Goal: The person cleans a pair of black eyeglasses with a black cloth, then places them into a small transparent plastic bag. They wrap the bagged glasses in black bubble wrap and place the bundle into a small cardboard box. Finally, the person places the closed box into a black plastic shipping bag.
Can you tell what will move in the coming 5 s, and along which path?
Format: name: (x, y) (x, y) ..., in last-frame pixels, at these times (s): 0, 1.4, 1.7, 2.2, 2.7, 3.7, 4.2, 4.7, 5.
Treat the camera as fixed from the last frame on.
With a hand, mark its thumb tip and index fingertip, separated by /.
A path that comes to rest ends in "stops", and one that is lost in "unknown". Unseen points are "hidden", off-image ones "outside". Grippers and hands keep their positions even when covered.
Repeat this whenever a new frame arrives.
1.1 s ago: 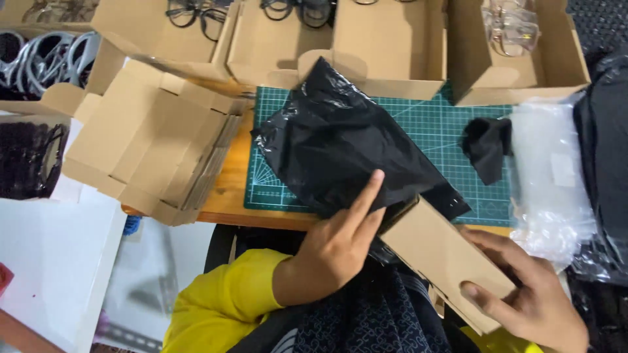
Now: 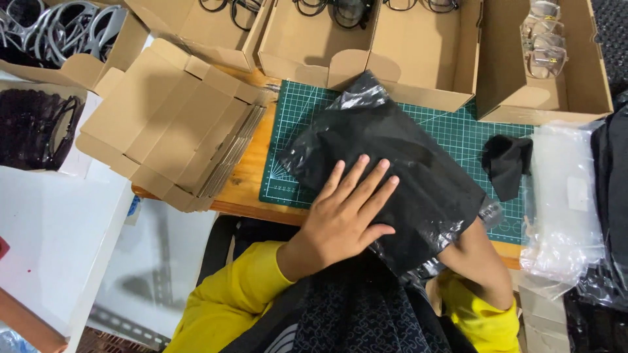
black plastic shipping bag: (392, 176) (390, 184) (396, 181) (403, 179) (395, 188) (393, 200) (399, 205) (401, 199) (412, 211)
left hand: (396, 229)/(397, 179) (354, 218)/(355, 178) (359, 243)/(368, 193) (345, 248)/(374, 192) (342, 235)/(350, 190) (344, 185)/(353, 162) (345, 232)/(353, 169) (353, 231)/(359, 169) (379, 241)/(391, 182)
right hand: (426, 235)/(429, 194) (449, 225)/(441, 215) (476, 235)/(478, 203) (390, 241)/(386, 201) (415, 247)/(411, 200) (433, 208)/(437, 215) (496, 203)/(502, 193) (445, 209)/(439, 176) (477, 216)/(485, 188)

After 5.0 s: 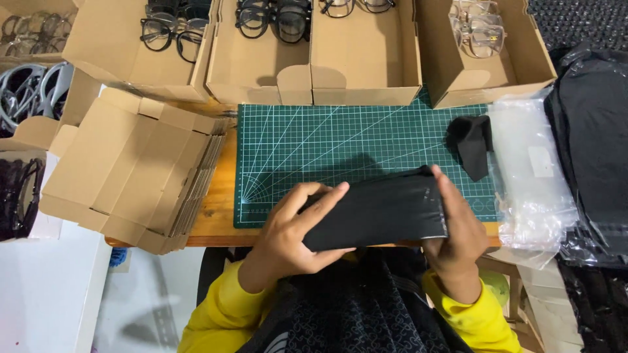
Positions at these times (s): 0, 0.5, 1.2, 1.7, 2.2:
black plastic shipping bag: (373, 211) (432, 198) (568, 273) outside outside
left hand: (349, 246)/(345, 187) (409, 241)/(380, 177) (473, 296)/(507, 248) (466, 260)/(480, 233) (466, 262)/(479, 238)
right hand: (436, 203)/(436, 175) (460, 239)/(499, 211) (562, 306)/(607, 288) outside outside

